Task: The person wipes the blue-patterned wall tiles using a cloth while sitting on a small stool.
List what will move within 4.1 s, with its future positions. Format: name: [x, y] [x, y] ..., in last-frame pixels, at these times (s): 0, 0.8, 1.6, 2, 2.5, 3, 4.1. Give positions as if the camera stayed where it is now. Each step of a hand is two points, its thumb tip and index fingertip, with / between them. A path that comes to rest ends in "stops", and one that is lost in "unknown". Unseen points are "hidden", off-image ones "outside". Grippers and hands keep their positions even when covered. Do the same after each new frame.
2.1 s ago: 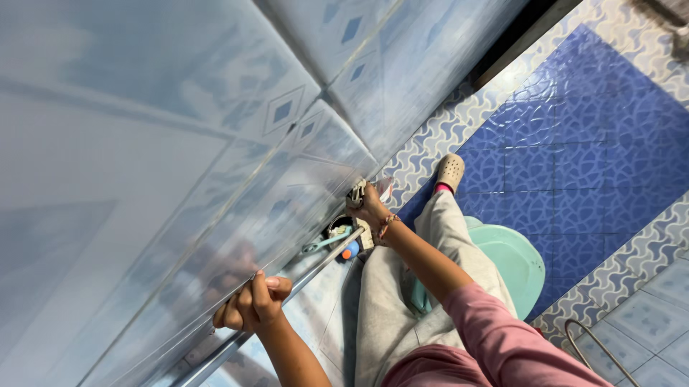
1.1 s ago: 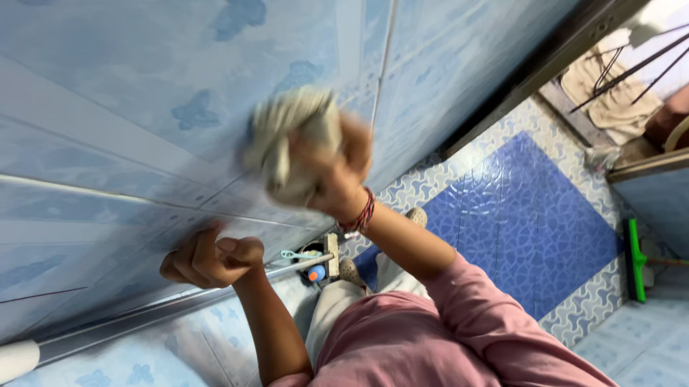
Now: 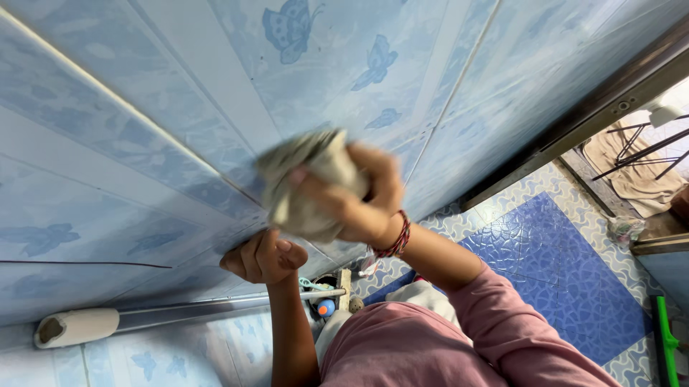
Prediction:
gray-green cleaning cloth: [308, 185] [494, 47] [452, 98] outside [413, 82] outside outside
left hand: [279, 243]/[274, 231] [324, 198]/[328, 181] [394, 164]/[391, 146] [398, 160]/[398, 145] [394, 156]/[394, 144] [391, 155]/[394, 141] [392, 160]/[388, 146]
right hand: [285, 187]/[308, 184] [463, 58]/[514, 29] [424, 100]/[458, 64] outside [393, 73]/[414, 38] outside outside

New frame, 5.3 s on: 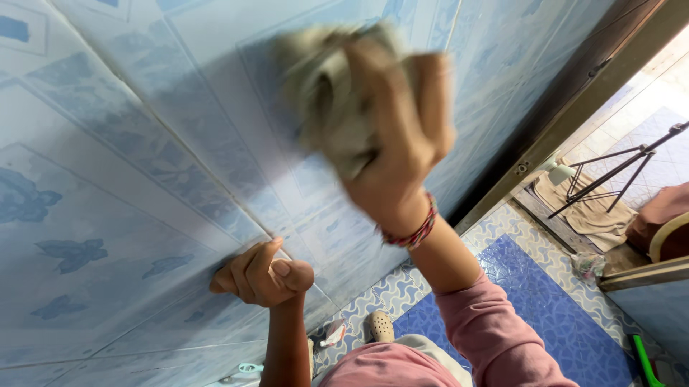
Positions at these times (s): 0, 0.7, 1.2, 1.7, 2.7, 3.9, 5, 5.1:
gray-green cleaning cloth: [339, 95] [282, 183] [470, 18] [246, 72] [428, 82] [397, 111] [332, 150] [323, 194]
left hand: [275, 263]/[275, 242] [275, 260]/[274, 245] [271, 265]/[275, 245] [274, 271]/[275, 249] [251, 286]/[256, 268] [260, 297]/[265, 275] [267, 308]/[269, 281] [270, 307]/[271, 281]
right hand: [322, 85]/[351, 45] [276, 165]/[301, 127] outside [208, 83]/outside [401, 66]/[451, 44] [375, 112]/[405, 84] [291, 169]/[337, 116] [314, 220]/[323, 169]

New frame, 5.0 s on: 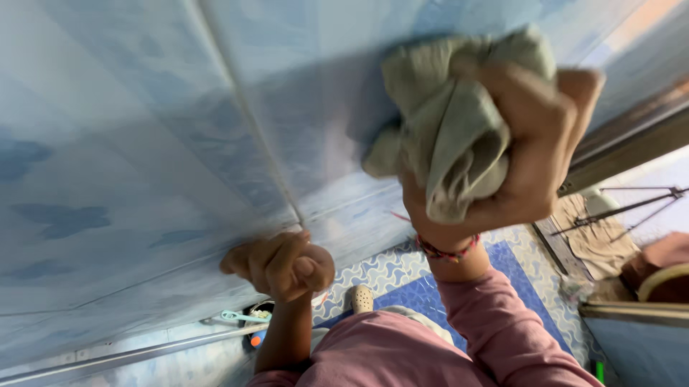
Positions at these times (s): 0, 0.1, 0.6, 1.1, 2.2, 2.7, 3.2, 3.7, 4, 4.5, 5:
gray-green cleaning cloth: [458, 120] [412, 167] [356, 203] [372, 204] [357, 225] [504, 166] [352, 224] [481, 179] [389, 203] [438, 195] [463, 194]
left hand: [298, 265]/[302, 237] [300, 265]/[305, 238] [286, 275]/[293, 249] [285, 274]/[291, 252] [282, 271]/[282, 252] [295, 278]/[296, 252] [326, 265]/[325, 243] [316, 270]/[318, 245] [322, 259]/[324, 232] [320, 266]/[322, 245] [326, 249]/[328, 233]
right hand: [404, 127]/[473, 81] [395, 192]/[417, 138] [332, 212]/[360, 177] [342, 207]/[377, 178] [337, 227]/[359, 205] [499, 151]/[526, 149] [326, 231]/[363, 208] [472, 172]/[493, 166] [383, 205]/[417, 196] [423, 188]/[451, 185] [458, 186]/[469, 183]

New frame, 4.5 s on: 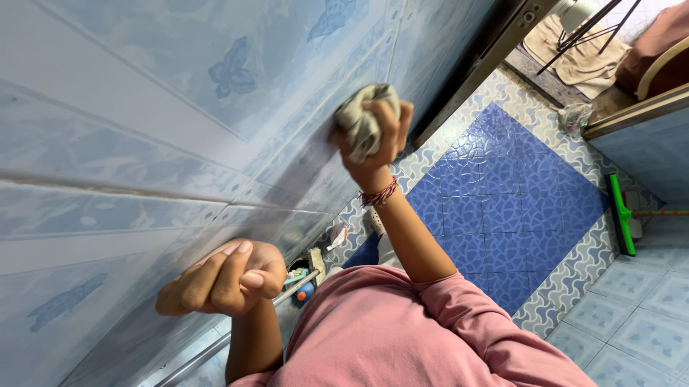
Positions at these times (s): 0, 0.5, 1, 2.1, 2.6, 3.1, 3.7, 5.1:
gray-green cleaning cloth: [362, 119] [400, 97] [275, 195] [352, 139] [325, 165] [382, 125] [313, 193] [321, 150]
left hand: [245, 280]/[243, 251] [245, 256]/[248, 233] [242, 254]/[240, 231] [292, 216]/[295, 205] [298, 217]/[297, 210] [296, 221]/[302, 216] [292, 221]/[291, 214] [280, 222]/[276, 213]
right hand: [344, 118]/[368, 102] [391, 91]/[400, 81] [268, 197]/[286, 174] [343, 144]/[364, 130] [307, 174]/[327, 159] [372, 126]/[394, 111] [303, 199]/[319, 189] [295, 161]/[315, 144]

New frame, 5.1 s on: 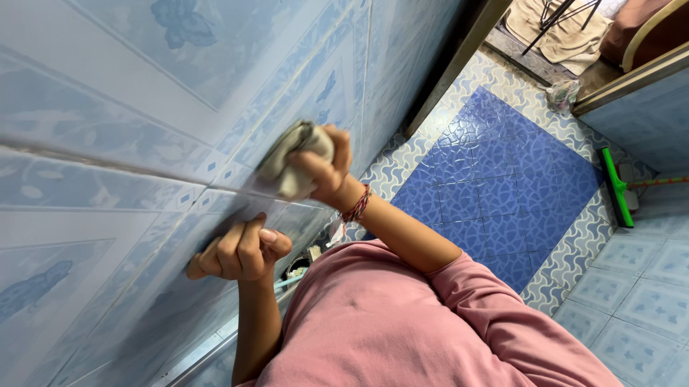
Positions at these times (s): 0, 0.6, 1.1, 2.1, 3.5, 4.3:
gray-green cleaning cloth: [296, 159] [354, 136] [305, 158] [319, 184] [343, 179] [337, 171]
left hand: [264, 231]/[259, 223] [259, 231]/[261, 224] [251, 237]/[253, 232] [274, 225]/[270, 217] [290, 220]/[285, 213] [285, 216]/[280, 211]
right hand: [272, 172]/[289, 154] [354, 130]/[360, 119] [306, 150]/[317, 133] [316, 187]/[326, 171] [336, 177]/[353, 171] [329, 174]/[338, 167]

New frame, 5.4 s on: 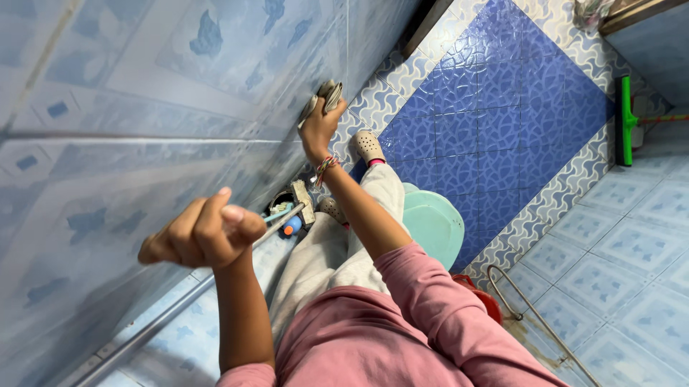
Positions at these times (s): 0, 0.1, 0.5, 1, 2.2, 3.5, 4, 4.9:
gray-green cleaning cloth: [325, 99] [324, 98] [315, 87] [301, 88] [332, 65] [310, 119] [328, 109] [294, 80]
left hand: [223, 211]/[222, 200] [230, 200]/[229, 190] [234, 184]/[233, 173] [233, 169]/[230, 160] [233, 165]/[230, 154] [240, 157]/[236, 148] [236, 159]/[233, 149] [224, 180]/[220, 170]
right hand: [323, 98]/[333, 96] [324, 92]/[330, 96] [310, 80]/[315, 75] [298, 89]/[306, 68] [329, 66]/[343, 45] [305, 115]/[316, 107] [326, 104]/[327, 109] [274, 83]/[298, 53]

